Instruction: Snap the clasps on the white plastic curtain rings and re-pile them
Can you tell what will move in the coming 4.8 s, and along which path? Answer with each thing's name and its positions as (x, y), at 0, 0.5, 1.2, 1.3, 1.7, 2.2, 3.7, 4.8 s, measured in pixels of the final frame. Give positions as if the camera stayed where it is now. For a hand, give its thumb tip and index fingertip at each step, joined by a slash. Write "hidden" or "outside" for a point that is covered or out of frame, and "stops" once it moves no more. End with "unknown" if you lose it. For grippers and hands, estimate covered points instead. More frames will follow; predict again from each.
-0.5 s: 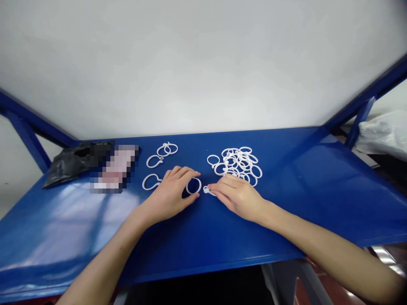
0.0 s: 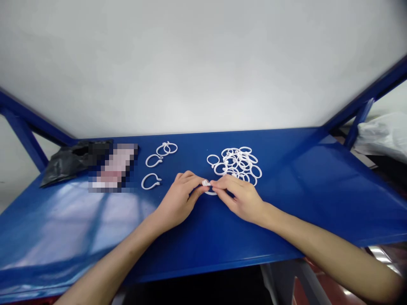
white plastic curtain ring: (209, 187) (206, 181) (227, 162) (227, 162) hidden hidden hidden hidden
white plastic curtain ring: (170, 147) (170, 147) (174, 152) (175, 152) (200, 168) (206, 177) (227, 172) hidden
white plastic curtain ring: (163, 150) (163, 150) (181, 158) (183, 159) (193, 163) (193, 163) (186, 167) (206, 187)
left hand: (206, 185)/(207, 190) (205, 184)/(206, 179) (173, 155)/(174, 157) (176, 156)/(177, 158) (197, 180)/(202, 179) (198, 176)/(199, 171) (184, 172)/(186, 174) (199, 182)/(203, 185)
right hand: (216, 190)/(210, 189) (217, 184)/(206, 181) (223, 162)/(221, 160) (223, 164)/(221, 161) (209, 184)/(205, 172) (217, 181)/(214, 171) (224, 168)/(220, 168) (213, 190)/(203, 184)

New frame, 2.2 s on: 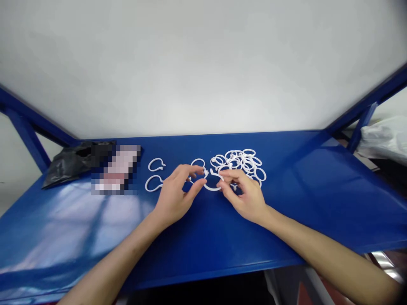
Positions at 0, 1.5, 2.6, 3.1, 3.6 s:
white plastic curtain ring: (213, 180) (233, 174) hidden hidden hidden
white plastic curtain ring: (198, 165) (190, 169) (211, 189) (217, 182) (251, 158)
left hand: (203, 179)/(204, 173) (188, 174)/(189, 176) (204, 185)/(208, 187) (201, 183)/(204, 177) (188, 181)/(187, 183)
right hand: (222, 183)/(219, 174) (229, 171)/(224, 171) (218, 192)/(208, 186) (222, 181)/(215, 178) (248, 155)/(245, 156)

